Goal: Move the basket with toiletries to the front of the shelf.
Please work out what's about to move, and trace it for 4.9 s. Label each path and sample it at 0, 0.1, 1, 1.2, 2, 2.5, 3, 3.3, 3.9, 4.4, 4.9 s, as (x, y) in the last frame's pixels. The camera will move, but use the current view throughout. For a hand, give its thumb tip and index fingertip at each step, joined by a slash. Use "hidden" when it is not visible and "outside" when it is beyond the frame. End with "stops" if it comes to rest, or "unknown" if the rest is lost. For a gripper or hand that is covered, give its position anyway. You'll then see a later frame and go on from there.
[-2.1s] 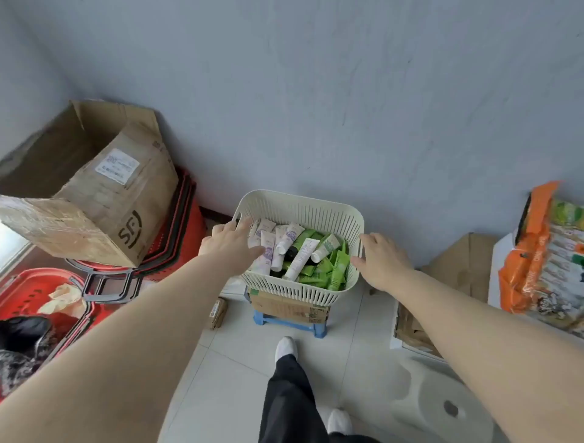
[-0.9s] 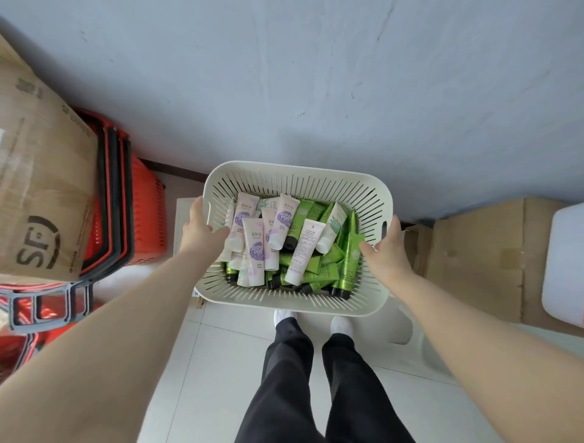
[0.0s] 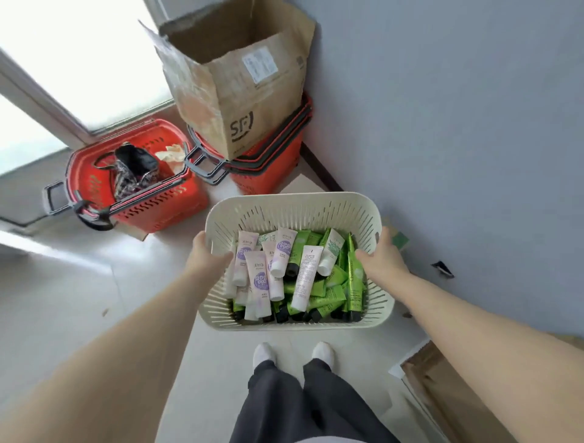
cream slotted plastic basket: (295, 261) (276, 275) outside outside hidden hidden hidden hidden hidden hidden hidden
left hand: (230, 254)/(211, 234) (206, 274)/(187, 257) outside outside unknown
right hand: (357, 250)/(375, 230) (339, 258)/(355, 233) outside outside unknown

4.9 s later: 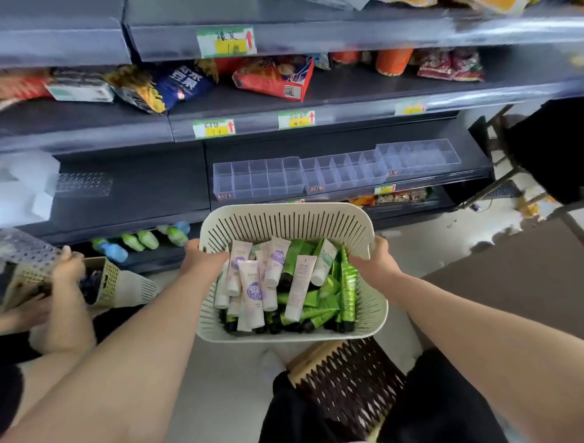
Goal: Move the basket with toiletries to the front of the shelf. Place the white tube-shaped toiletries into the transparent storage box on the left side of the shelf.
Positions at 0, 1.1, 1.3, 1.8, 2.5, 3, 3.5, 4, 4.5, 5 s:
cream slotted plastic basket: (291, 272) (327, 246) (326, 252) (314, 247) stops
left hand: (229, 251)/(209, 245) (285, 241)/(267, 238) (288, 246)/(271, 241) (283, 241)/(267, 237) (288, 239)/(286, 231) (296, 239)/(295, 227) (289, 215)/(291, 201) (279, 202)/(277, 179) (281, 203)/(283, 186) (296, 230)/(296, 225)
right hand: (353, 255)/(375, 238) (368, 222)/(377, 207) (362, 232)/(369, 218) (348, 232)/(354, 219) (329, 234)/(323, 224) (330, 234)/(327, 223) (313, 211)/(312, 196) (310, 201)/(311, 181) (314, 203)/(316, 183) (320, 236)/(319, 225)

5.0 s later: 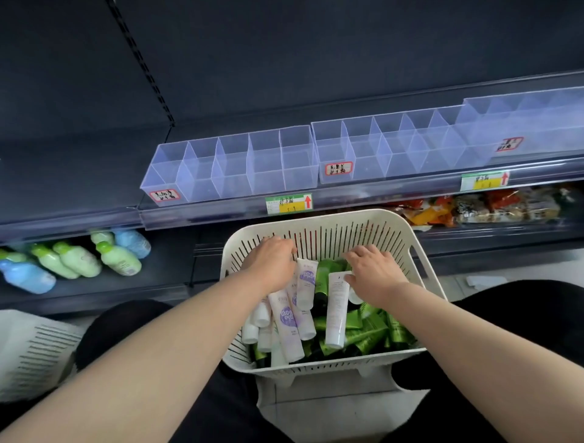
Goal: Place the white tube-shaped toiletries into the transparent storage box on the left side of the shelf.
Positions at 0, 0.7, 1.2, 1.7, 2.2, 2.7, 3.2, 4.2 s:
white tube with purple label: (337, 309) (326, 325) (340, 303) (350, 284) (348, 272) (322, 156) (290, 99) (299, 129)
white tube with purple label: (306, 283) (306, 283) (306, 285) (306, 286) (300, 260) (259, 166) (240, 111) (262, 128)
left hand: (292, 256)/(295, 246) (290, 266)/(292, 258) (306, 268)/(302, 265) (317, 288)/(305, 277) (308, 253)/(299, 250) (240, 137)/(237, 128) (217, 85)/(225, 60) (245, 95)/(257, 78)
right hand: (342, 272)/(343, 251) (333, 284)/(333, 279) (345, 276)/(343, 274) (352, 261)/(343, 250) (351, 251)/(340, 240) (343, 119)/(324, 109) (300, 68)/(291, 55) (303, 111)/(290, 77)

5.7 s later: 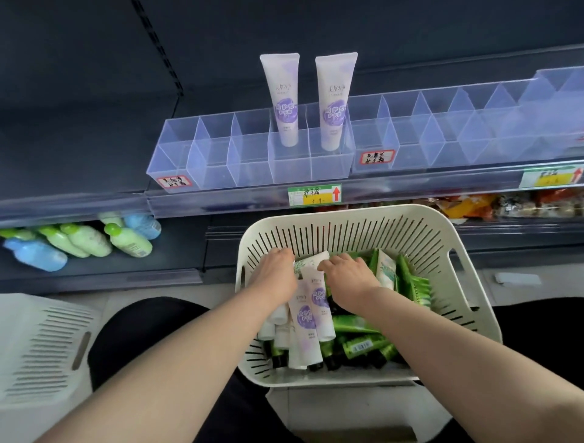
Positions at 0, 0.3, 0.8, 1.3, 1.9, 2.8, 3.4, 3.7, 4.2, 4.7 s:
white tube with purple label: (318, 303) (318, 303) (318, 303) (321, 316) (349, 313) (365, 290) (268, 138) (229, 83) (246, 107) (245, 103)
white tube with purple label: (306, 323) (306, 323) (306, 323) (306, 323) (316, 329) (313, 293) (185, 133) (158, 92) (182, 91) (208, 113)
left hand: (288, 270)/(293, 256) (287, 270)/(290, 257) (289, 263)/(291, 251) (287, 267)/(290, 256) (300, 287)/(307, 275) (309, 249)/(313, 248) (133, 85)/(165, 77) (112, 53)/(137, 49) (143, 51)/(164, 48) (176, 71)/(196, 63)
right hand: (334, 279)/(319, 261) (322, 281)/(309, 257) (316, 285)/(308, 259) (320, 294)/(311, 266) (354, 283)/(342, 279) (372, 256)/(358, 252) (284, 94)/(268, 80) (245, 38)/(231, 26) (248, 73)/(236, 55) (256, 74)/(228, 35)

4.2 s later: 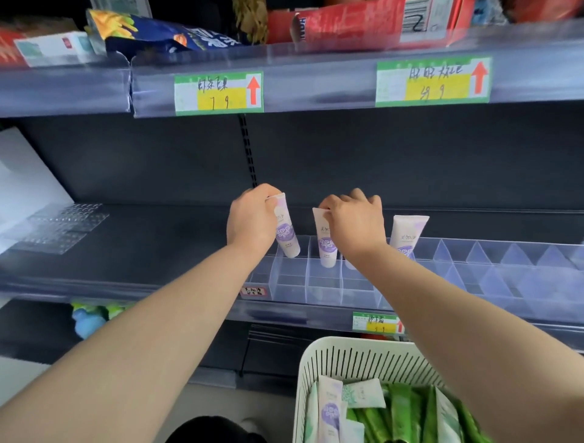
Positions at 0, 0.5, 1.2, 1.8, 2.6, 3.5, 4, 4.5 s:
white tube with purple label: (284, 226) (292, 237) (283, 227) stops
white tube with purple label: (329, 411) (329, 411) (329, 411) (329, 411) (334, 427) (362, 435) (349, 369) (253, 244)
white tube with green label: (352, 432) (352, 432) (352, 432) (352, 432) outside outside (400, 386) (327, 276)
left hand: (265, 198)/(279, 197) (278, 208)/(293, 203) (310, 224)/(321, 214) (351, 378)/(363, 365) (333, 405)/(338, 391) (375, 413)/(373, 401) (348, 342)/(351, 336) (236, 232)/(242, 223)
right hand: (334, 217)/(327, 202) (341, 218)/(325, 190) (362, 262)/(340, 234) (407, 412)/(383, 381) (385, 410)/(384, 404) (412, 409)/(408, 410) (412, 353)/(405, 352) (345, 239)/(334, 236)

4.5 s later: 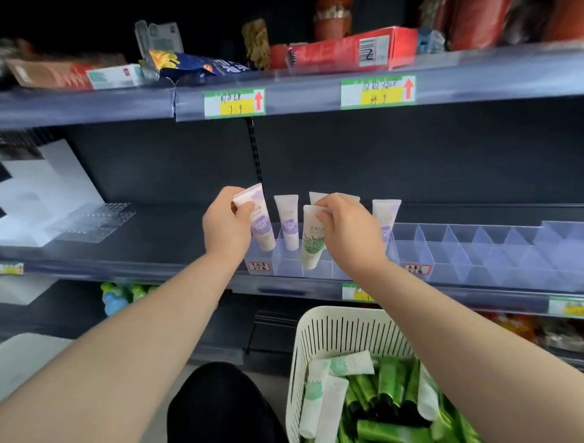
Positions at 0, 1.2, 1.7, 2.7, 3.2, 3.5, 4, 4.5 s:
white tube with green label: (314, 237) (274, 212) (262, 238) stops
white tube with green label: (428, 393) (428, 393) (428, 393) (428, 393) (428, 393) (426, 383) (422, 410) (421, 411)
white tube with green label: (349, 364) (349, 364) (349, 364) (349, 364) (349, 364) (358, 362) (357, 364) (354, 376)
left hand: (245, 206)/(250, 199) (242, 202)/(241, 190) (229, 218)/(232, 205) (345, 287)/(353, 278) (352, 352)/(361, 343) (350, 359)/(359, 350) (345, 364)/(352, 356) (352, 367)/(352, 360)
right hand: (326, 207)/(319, 207) (279, 185)/(274, 184) (264, 208)/(260, 208) (385, 321)/(377, 308) (430, 379)/(417, 365) (416, 382)/(421, 390) (413, 397)/(420, 378) (406, 411)/(433, 359)

